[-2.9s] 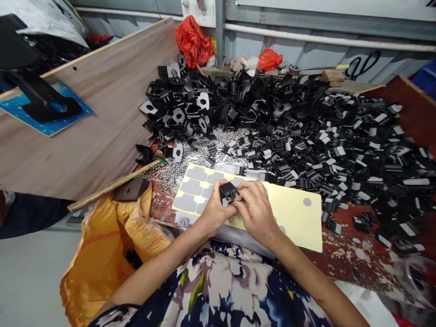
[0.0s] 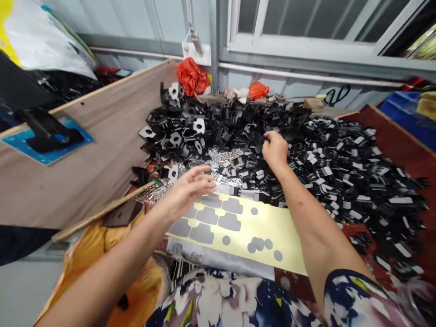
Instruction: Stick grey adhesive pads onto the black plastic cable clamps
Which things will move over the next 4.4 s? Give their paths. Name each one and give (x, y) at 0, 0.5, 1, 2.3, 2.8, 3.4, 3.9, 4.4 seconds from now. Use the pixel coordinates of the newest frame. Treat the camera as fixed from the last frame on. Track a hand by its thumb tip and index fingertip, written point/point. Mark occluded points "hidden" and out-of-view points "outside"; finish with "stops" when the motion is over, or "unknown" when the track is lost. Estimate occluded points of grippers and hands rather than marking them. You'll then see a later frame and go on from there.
black plastic cable clamp: (266, 139) (230, 199) (239, 200) (237, 217) (236, 219) (230, 216) (235, 216) (222, 210)
grey adhesive pad: (230, 222) (230, 222) (235, 238) (238, 226) (237, 227) (236, 227) (237, 228) (227, 219)
left hand: (210, 178)/(208, 164) (239, 203)/(231, 185) (245, 202)/(243, 187) (232, 203)/(242, 203) (235, 211)/(241, 204) (241, 217)/(231, 204) (240, 232)/(239, 208) (227, 211)/(227, 206)
right hand: (264, 146)/(260, 141) (247, 231)/(244, 225) (248, 247)/(248, 242) (251, 223)/(253, 223) (251, 224)/(252, 225) (247, 223)/(255, 208) (250, 220)/(248, 214) (252, 237)/(247, 242)

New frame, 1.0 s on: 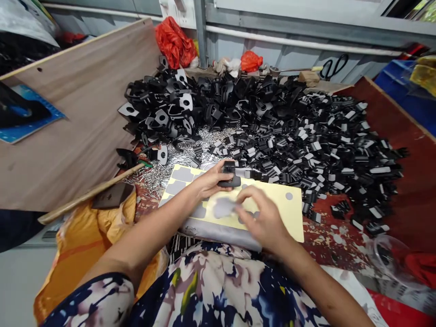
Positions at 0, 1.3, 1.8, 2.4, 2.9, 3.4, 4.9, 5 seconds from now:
black plastic cable clamp: (230, 175) (227, 191) (226, 192) (220, 190) (225, 190) (212, 185) hidden hidden
grey adhesive pad: (224, 208) (229, 199) (227, 200) (226, 199) (227, 201) (218, 193) hidden hidden
black plastic cable clamp: hidden hidden hidden hidden hidden hidden (247, 114) (251, 127)
yellow backing sheet of grey pads: (233, 203) (233, 203) (233, 203) (233, 203) (233, 203) (233, 203) (244, 204) (242, 204)
left hand: (235, 177)/(233, 164) (221, 177)/(232, 178) (224, 184)/(231, 179) (231, 190)/(221, 179) (229, 203)/(229, 182) (217, 185)/(218, 182) (242, 209)/(247, 190) (241, 209)/(246, 190)
right hand: (236, 215)/(236, 210) (241, 195)/(243, 195) (240, 196)/(241, 197) (237, 196)/(244, 180) (240, 193)/(238, 187) (241, 207)/(236, 211) (244, 123)/(251, 120) (246, 121)/(256, 122)

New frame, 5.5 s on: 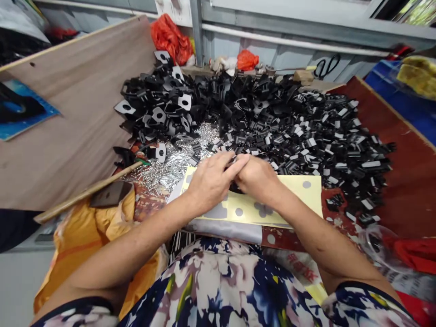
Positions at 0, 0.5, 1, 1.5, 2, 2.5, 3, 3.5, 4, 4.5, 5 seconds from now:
black plastic cable clamp: (235, 177) (211, 177) (223, 182) (222, 192) (222, 193) (223, 195) (224, 190) (219, 194) (172, 77) hidden hidden
black plastic cable clamp: hidden hidden hidden hidden hidden hidden hidden hidden (259, 138) (212, 173) (206, 178)
left hand: (226, 178)/(241, 157) (215, 179)/(214, 164) (228, 183)/(226, 171) (217, 179)/(226, 178) (217, 180)/(225, 179) (220, 186)/(225, 181) (230, 199)/(224, 180) (232, 201)/(221, 183) (173, 111)/(166, 94) (214, 175)/(215, 166) (214, 177)/(207, 167)
right hand: (239, 169)/(233, 166) (242, 199)/(233, 197) (226, 242)/(215, 240) (240, 196)/(242, 190) (235, 195)/(237, 192) (235, 197)/(235, 195) (235, 199)/(230, 193) (231, 205)/(233, 180) (261, 145)/(258, 132) (231, 187)/(230, 183) (229, 213)/(228, 215)

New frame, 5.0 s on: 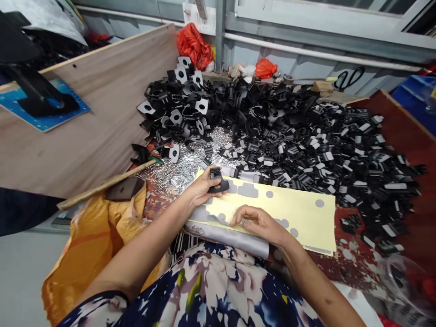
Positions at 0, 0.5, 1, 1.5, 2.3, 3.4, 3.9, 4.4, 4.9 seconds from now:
black plastic cable clamp: (217, 181) (228, 191) (232, 192) (232, 192) (228, 193) (220, 191) hidden hidden hidden
grey adhesive pad: hidden (238, 200) (234, 199) (234, 199) (233, 206) (221, 200) hidden hidden hidden
black plastic cable clamp: hidden hidden hidden hidden hidden hidden (242, 141) (234, 162) (234, 179)
left hand: (225, 181)/(219, 169) (226, 178)/(234, 178) (228, 179)/(236, 177) (229, 186)/(234, 178) (238, 195)/(228, 183) (227, 192)/(223, 190) (224, 168)/(224, 163) (227, 175)/(227, 166) (237, 179)/(233, 167)
right hand: (239, 221)/(237, 222) (248, 195)/(253, 192) (245, 193)/(249, 192) (245, 196)/(247, 195) (240, 201)/(242, 192) (259, 216)/(253, 211) (247, 144)/(237, 139) (246, 163)/(238, 162) (262, 203)/(255, 199)

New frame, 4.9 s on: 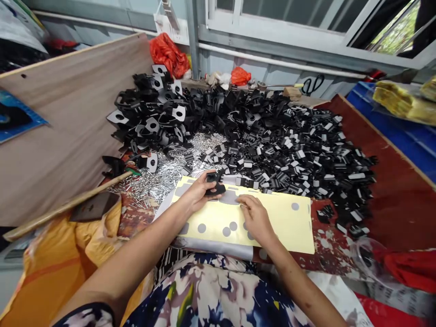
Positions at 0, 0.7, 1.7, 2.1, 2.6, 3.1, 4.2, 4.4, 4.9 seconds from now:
black plastic cable clamp: (215, 183) (220, 195) (222, 196) (213, 198) (213, 197) hidden hidden hidden hidden
grey adhesive pad: (229, 197) (230, 203) (223, 203) (220, 211) (210, 207) hidden hidden hidden hidden
black plastic cable clamp: hidden hidden hidden hidden hidden (239, 129) (189, 188) (195, 189) (211, 196)
grey adhesive pad: hidden hidden hidden hidden hidden hidden (207, 222) (224, 216) (213, 204)
left hand: (218, 183)/(214, 172) (219, 182)/(224, 179) (221, 187)/(223, 181) (222, 200)/(213, 187) (212, 196)/(217, 176) (220, 192)/(221, 188) (196, 187)/(189, 176) (199, 188)/(193, 175) (202, 183)/(212, 182)
right hand: (244, 205)/(237, 201) (242, 199)/(243, 192) (236, 198)/(233, 196) (228, 205)/(230, 191) (234, 203)/(225, 198) (240, 128)/(239, 127) (225, 220)/(221, 223) (232, 211)/(234, 204) (225, 197)/(226, 193)

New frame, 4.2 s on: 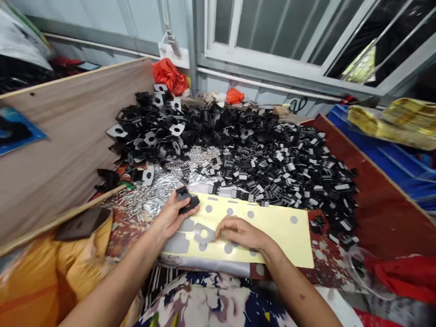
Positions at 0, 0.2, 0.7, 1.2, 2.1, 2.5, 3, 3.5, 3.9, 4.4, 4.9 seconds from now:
black plastic cable clamp: (187, 200) (193, 201) (209, 208) (207, 209) (157, 97) hidden hidden hidden hidden hidden hidden
grey adhesive pad: (204, 234) (222, 228) (211, 216) (208, 217) hidden hidden hidden hidden hidden hidden hidden
black plastic cable clamp: hidden hidden hidden hidden hidden (252, 145) (254, 186) (230, 202) (207, 207) (210, 209) (211, 214)
grey adhesive pad: hidden hidden hidden hidden hidden hidden hidden hidden hidden (199, 248) (215, 222)
left hand: (194, 199)/(187, 188) (198, 200)/(191, 187) (201, 195)/(210, 194) (204, 201)/(208, 195) (169, 140)/(169, 134) (226, 211)/(230, 208) (220, 211)/(221, 206) (211, 205)/(213, 191) (212, 213)/(214, 193) (216, 212)/(215, 196) (207, 201)/(216, 198)
right hand: (223, 232)/(218, 236) (230, 223)/(232, 216) (222, 209)/(224, 205) (220, 209)/(220, 208) (252, 160)/(248, 158) (255, 145)/(249, 143) (261, 184)/(252, 182) (239, 192)/(227, 179) (217, 244)/(208, 245) (217, 258)/(213, 250) (225, 217)/(227, 211)

